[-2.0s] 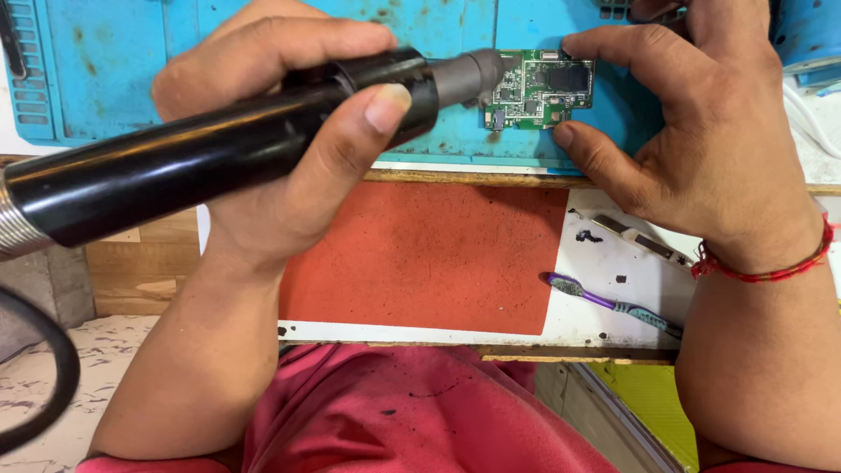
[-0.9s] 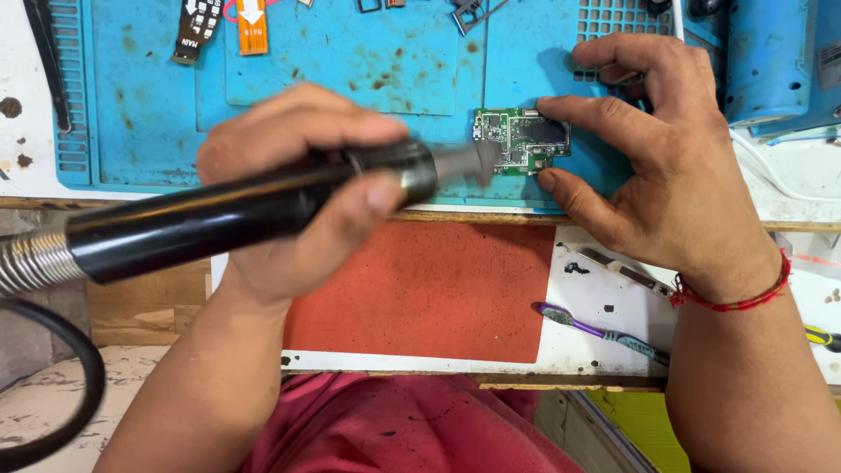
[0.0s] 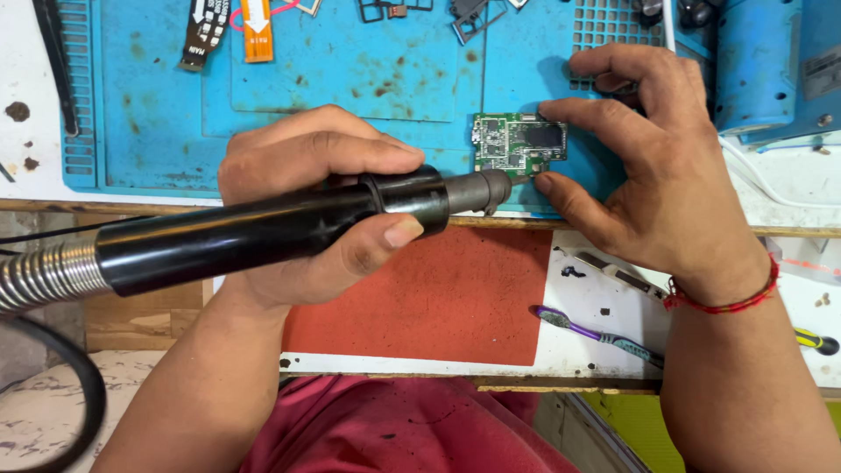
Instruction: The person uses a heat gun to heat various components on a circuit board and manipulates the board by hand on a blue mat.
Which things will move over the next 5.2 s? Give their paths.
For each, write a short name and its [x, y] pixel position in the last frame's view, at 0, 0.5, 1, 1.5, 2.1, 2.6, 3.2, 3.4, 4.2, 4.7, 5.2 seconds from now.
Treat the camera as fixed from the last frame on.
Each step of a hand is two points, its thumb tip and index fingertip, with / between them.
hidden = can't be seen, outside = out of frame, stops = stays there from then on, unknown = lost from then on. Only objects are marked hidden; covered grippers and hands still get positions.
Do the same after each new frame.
black heat gun with metal nozzle: [292, 226] [285, 226] [302, 238] [309, 231] [309, 208] [290, 213] [284, 212] [289, 212] [301, 224] stops
small green circuit board: [519, 145] [506, 158] [501, 157] [499, 155] [502, 152] [516, 129] [522, 123] [523, 124] [523, 136] stops
left hand: [409, 201]/[393, 147] [411, 204]/[397, 145] [427, 230]/[415, 169] [423, 204]/[405, 148] [424, 182]/[402, 136] [404, 171]/[382, 116] [399, 179]/[380, 135] [406, 183]/[386, 136] [416, 193]/[403, 145] [413, 203]/[398, 144] [413, 203]/[398, 144]
right hand: [549, 180]/[550, 110] [560, 177]/[552, 125] [554, 177]/[549, 124] [547, 169]/[544, 121] [551, 168]/[547, 115] [561, 155]/[569, 110] [561, 153]/[566, 90] [542, 165]/[558, 89] [543, 175]/[552, 100] stops

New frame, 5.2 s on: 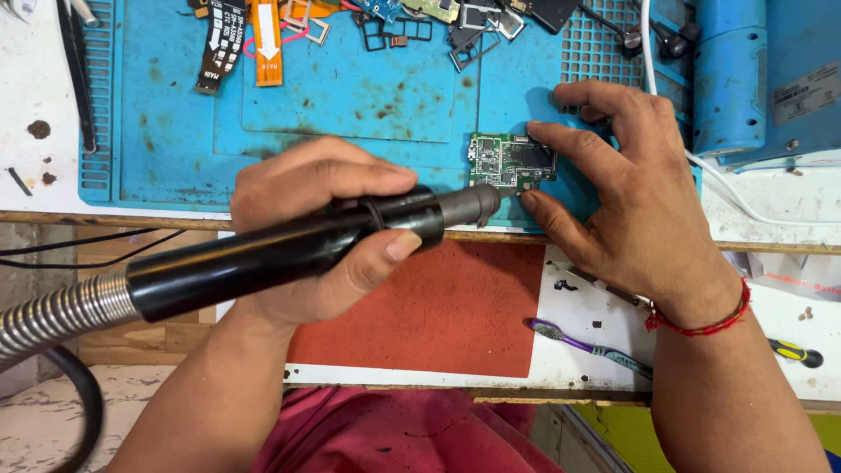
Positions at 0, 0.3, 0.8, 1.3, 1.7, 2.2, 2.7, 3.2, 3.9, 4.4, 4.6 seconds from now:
black heat gun with metal nozzle: [300, 250] [302, 249] [302, 249] [300, 242] [288, 218] [294, 227] [290, 234] [282, 223] [304, 244] [300, 241] [292, 222]
left hand: [411, 226]/[398, 170] [412, 223]/[398, 167] [413, 221]/[397, 169] [407, 212]/[393, 162] [402, 197]/[383, 155] [411, 204]/[389, 157] [409, 216]/[391, 167] [400, 202]/[380, 157] [411, 218]/[395, 165] [407, 212]/[393, 163] [401, 197]/[386, 152]

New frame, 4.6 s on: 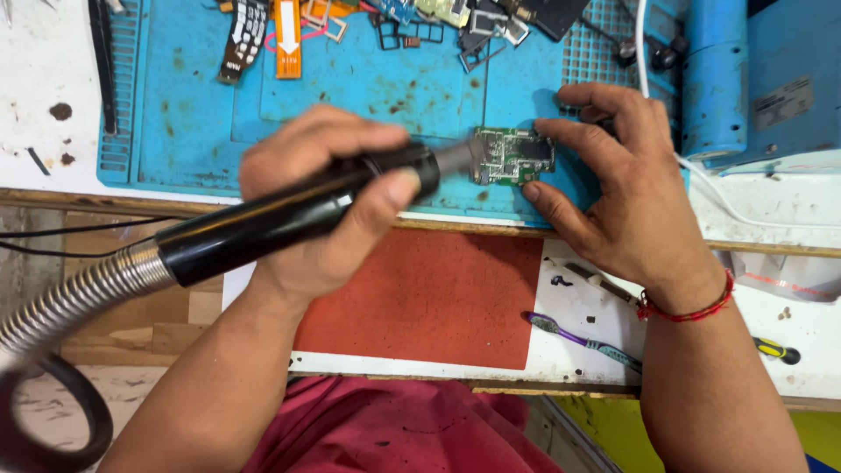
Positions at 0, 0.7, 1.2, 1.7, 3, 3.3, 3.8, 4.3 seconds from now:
black heat gun with metal nozzle: [310, 212] [293, 206] [311, 217] [310, 223] [332, 224] [321, 224] stops
small green circuit board: [513, 155] [508, 156] [511, 157] [511, 155] [494, 173] stops
left hand: [413, 189]/[398, 149] [397, 185]/[386, 143] [403, 197]/[396, 157] [408, 201]/[397, 163] [432, 214]/[415, 166] [418, 211]/[406, 162] stops
right hand: [534, 191]/[545, 128] [547, 174]/[549, 128] [548, 173]/[555, 128] [549, 174]/[554, 130] [539, 191]/[536, 144] stops

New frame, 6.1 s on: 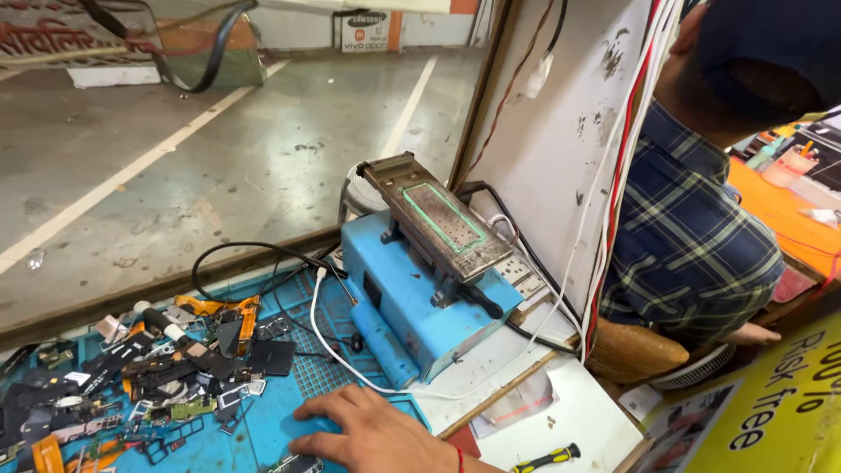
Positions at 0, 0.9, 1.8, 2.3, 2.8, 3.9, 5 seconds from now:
small green circuit board: [297, 465] [274, 462] stops
left hand: [204, 433]/[191, 424] outside outside outside outside outside outside
right hand: [329, 463]/[298, 443] [306, 471]/[283, 427] [309, 472]/[283, 432] [309, 472]/[285, 430] [309, 460]/[286, 433] [310, 456]/[287, 427] [311, 453]/[288, 424]

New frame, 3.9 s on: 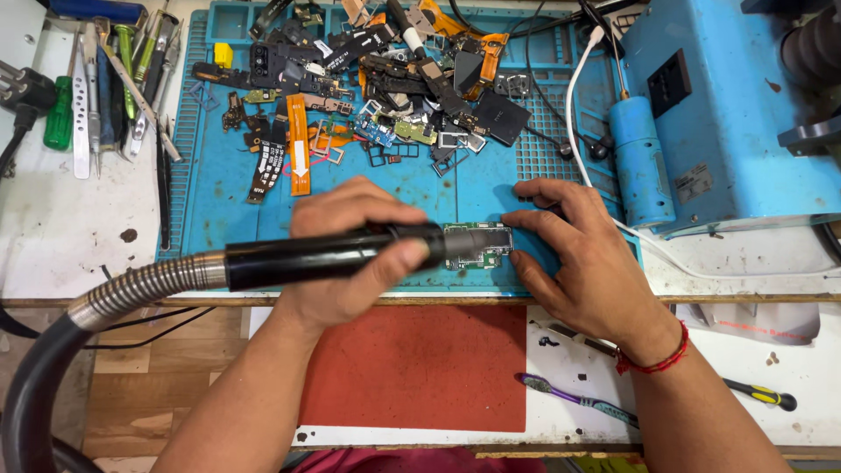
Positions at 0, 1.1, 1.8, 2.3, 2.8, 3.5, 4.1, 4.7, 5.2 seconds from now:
left hand: [422, 247]/[416, 218] [434, 253]/[421, 218] [428, 255]/[423, 224] [427, 263]/[423, 230] [424, 255]/[420, 220] [425, 260]/[420, 223] [418, 252]/[417, 222] [424, 249]/[418, 218] [414, 243]/[410, 216]

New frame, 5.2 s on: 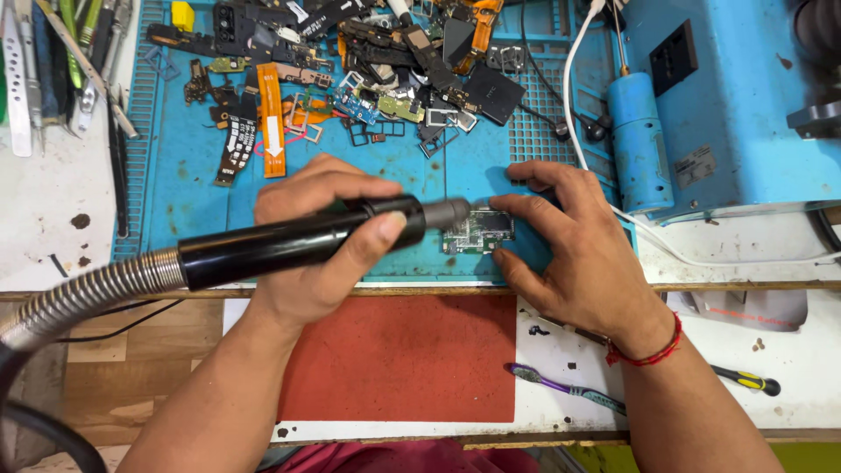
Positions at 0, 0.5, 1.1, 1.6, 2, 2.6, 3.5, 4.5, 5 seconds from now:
black heat gun with metal nozzle: [314, 240] [322, 254] [317, 250] [309, 244] [320, 264] [302, 247] [295, 241] [298, 246] [295, 255]
small green circuit board: [477, 229] [488, 220] stops
left hand: [404, 236]/[399, 205] [406, 248]/[403, 215] [402, 238]/[393, 207] [404, 240]/[394, 206] [399, 240]/[391, 209] [386, 223]/[378, 192] [390, 232]/[384, 201] [393, 237]/[384, 207] [381, 246]/[381, 216]

